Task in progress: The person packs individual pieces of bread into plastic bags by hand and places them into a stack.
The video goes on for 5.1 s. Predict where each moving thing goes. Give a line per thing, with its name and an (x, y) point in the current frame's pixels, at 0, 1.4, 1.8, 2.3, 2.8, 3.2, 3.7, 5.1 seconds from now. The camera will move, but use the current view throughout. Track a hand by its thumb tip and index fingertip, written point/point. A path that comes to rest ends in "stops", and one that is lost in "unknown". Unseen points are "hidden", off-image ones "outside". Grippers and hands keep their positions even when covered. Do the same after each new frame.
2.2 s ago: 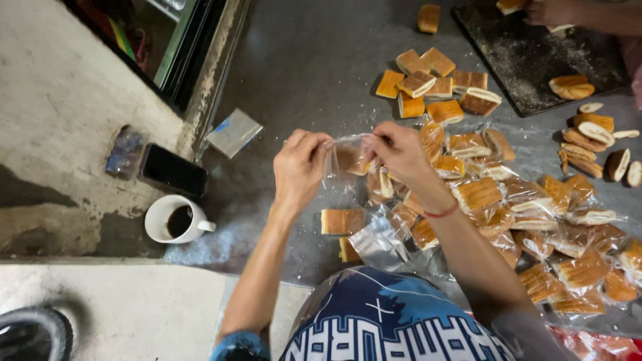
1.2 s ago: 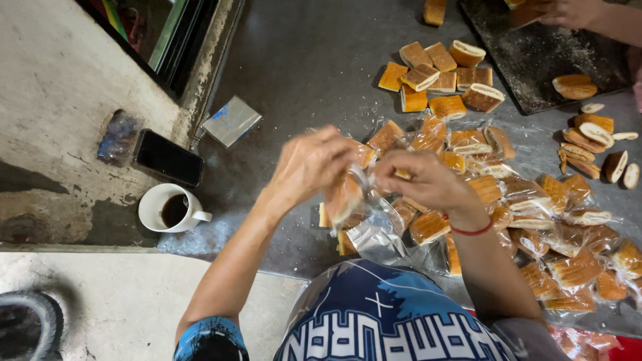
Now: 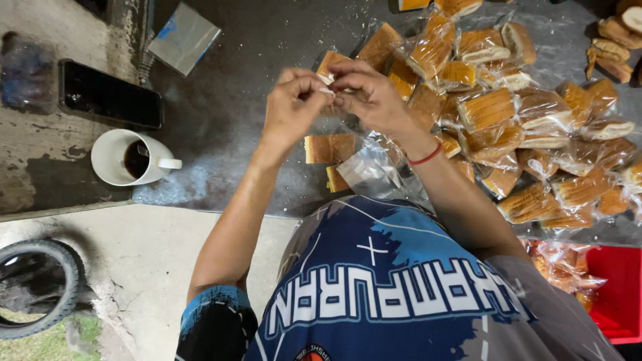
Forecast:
bagged golden bread piece: (334, 72) (354, 50) stops
golden bread piece: (330, 148) (330, 148) (330, 148) (326, 143) (336, 67) (353, 64) (360, 94) (352, 109)
clear plastic bag: hidden (348, 101) (344, 99) (278, 88) (263, 89) (323, 71) (357, 86) (348, 107)
left hand: (328, 91)/(328, 90) (333, 92)/(336, 90) (325, 85)/(325, 83) (278, 84)/(279, 86) (292, 103)/(289, 68) (331, 102)/(339, 38) (334, 80)/(334, 48) (339, 85)/(340, 95)
right hand: (336, 100)/(329, 86) (366, 70)/(368, 81) (359, 78)/(362, 88) (320, 123)/(322, 99) (350, 87)/(363, 38) (358, 95)/(369, 45) (372, 84)/(371, 82) (348, 67)/(348, 66)

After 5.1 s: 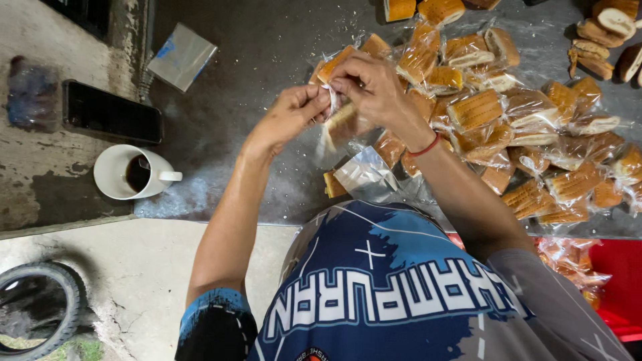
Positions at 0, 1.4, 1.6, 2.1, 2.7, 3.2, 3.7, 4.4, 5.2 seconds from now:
golden bread piece: (343, 122) (330, 115) (350, 110) (344, 110) stops
small stack of clear plastic bags: (365, 173) (365, 173) (365, 173) (382, 175) (367, 118) (350, 129) (272, 82) (279, 103) (279, 103)
clear plastic bag: (340, 120) (331, 112) (351, 110) (344, 110) stops
clear plastic bag: hidden hidden hidden hidden hidden (381, 63) (372, 89) (347, 103) (343, 136)
left hand: (330, 100)/(332, 109) (308, 80)/(310, 88) (340, 115)/(323, 98) (373, 171)/(357, 146) (354, 89)/(350, 76) (324, 102)/(325, 101) (311, 80)/(315, 75) (332, 93)/(331, 76) (332, 110)/(331, 112)
right hand: (338, 84)/(338, 82) (351, 96)/(348, 100) (366, 77)/(362, 86) (371, 136)/(368, 122) (363, 94)/(360, 86) (413, 54)/(412, 56) (387, 68)/(393, 64) (357, 91)/(356, 74) (347, 112)/(358, 98)

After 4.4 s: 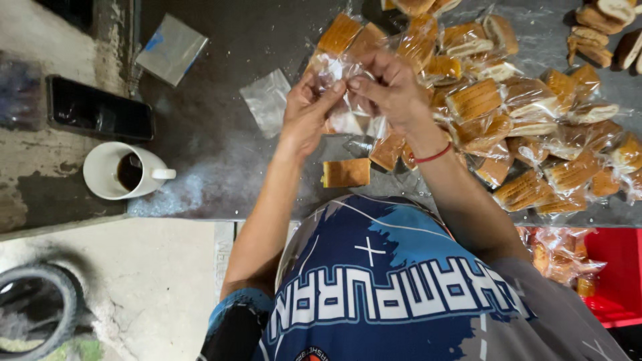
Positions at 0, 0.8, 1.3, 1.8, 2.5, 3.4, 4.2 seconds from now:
golden bread piece: (346, 172) (346, 172) (346, 172) (394, 50) (360, 79) (340, 110) (366, 42)
clear plastic bag: (344, 95) (339, 129) (304, 109) (332, 87) (353, 105) (332, 112) (361, 39)
left hand: (329, 85)/(328, 67) (329, 102)/(328, 104) (280, 94)/(291, 84) (329, 83)/(335, 60) (348, 82)/(345, 41) (341, 74)/(331, 65) (345, 37)/(341, 34)
right hand: (354, 83)/(353, 65) (344, 105)/(355, 90) (344, 186)/(331, 152) (406, 50)/(415, 22) (365, 102)/(353, 57) (359, 87)/(365, 76) (388, 53)/(387, 51)

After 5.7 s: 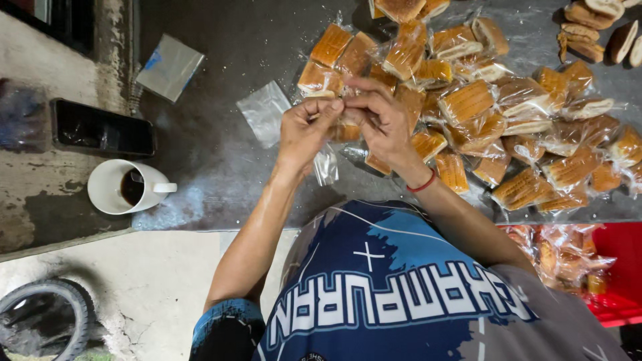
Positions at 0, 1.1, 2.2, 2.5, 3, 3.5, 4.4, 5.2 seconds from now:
golden bread piece: (344, 128) (347, 161) stops
golden bread piece: hidden hidden outside outside outside (332, 72) (355, 53) (357, 115)
clear plastic bag: (339, 132) (347, 161) stops
clear plastic bag: hidden (354, 99) (307, 70) (320, 75) (291, 76) (329, 83) (356, 46) (358, 113)
left hand: (337, 105)/(342, 110) (345, 99)/(343, 94) (319, 75)/(314, 53) (319, 85)/(313, 61) (302, 84)/(290, 61) (328, 90)/(325, 47) (334, 52)/(335, 46) (349, 88)/(347, 96)
right hand: (350, 112)/(349, 102) (359, 100)/(372, 87) (371, 15)/(371, 4) outside (318, 8)/outside (342, 89)/(332, 48) (392, 43)/(390, 43) (354, 71)/(345, 69)

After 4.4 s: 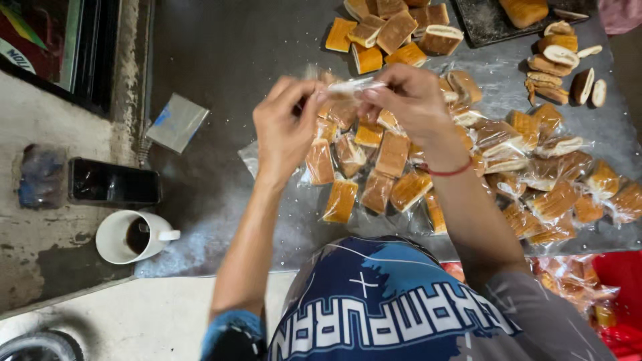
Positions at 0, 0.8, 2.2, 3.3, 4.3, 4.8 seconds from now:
golden bread piece: (339, 100) (346, 152) (336, 171) stops
golden-brown bread piece: (396, 32) (396, 32) (396, 32) (404, 15) (311, 85) (333, 44)
clear plastic bag: (339, 94) (346, 150) (336, 171) stops
clear plastic bag: hidden hidden (253, 137) (314, 97) (309, 82) (325, 49)
left hand: (320, 101)/(321, 96) (336, 128)/(335, 136) (242, 122)/(234, 112) (303, 89)/(304, 75) (302, 91)/(290, 54) (306, 92)/(309, 90)
right hand: (370, 91)/(369, 91) (340, 113)/(332, 113) (346, 129)/(345, 124) (403, 18)/outside (327, 97)/(331, 98) (373, 82)/(369, 91)

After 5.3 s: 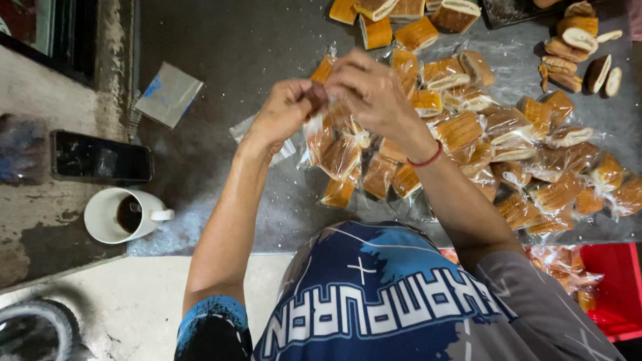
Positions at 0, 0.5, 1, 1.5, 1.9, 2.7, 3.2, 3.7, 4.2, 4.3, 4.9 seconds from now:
golden-brown bread piece: (339, 88) (330, 127) (340, 124) (351, 109) stops
yellow filled bread piece: (376, 7) (376, 7) (376, 7) (376, 7) (376, 7) (376, 7) (376, 7) outside (336, 27) (333, 35) (319, 76)
clear plastic bag: (326, 105) (330, 125) (340, 122) (351, 109) stops
clear plastic bag: hidden hidden hidden (288, 109) (315, 105) (338, 82) (333, 90) (295, 61) (318, 69) (317, 74) (317, 55)
left hand: (320, 90)/(332, 89) (332, 115)/(326, 113) (327, 105)/(327, 108) (282, 85)/(280, 81) (301, 65)/(306, 59) (309, 66)/(319, 62) (320, 81)/(321, 76) (286, 74)/(288, 53) (316, 65)/(299, 23) (319, 65)/(300, 16) (311, 73)/(303, 35)
right hand: (331, 85)/(331, 86) (346, 130)/(343, 117) (368, 123)/(366, 126) (394, 113)/(395, 104) (320, 96)/(324, 54) (355, 71)/(360, 78) (340, 77)/(347, 77) outside (345, 26)/outside (341, 36)/outside (336, 47)/(339, 46)

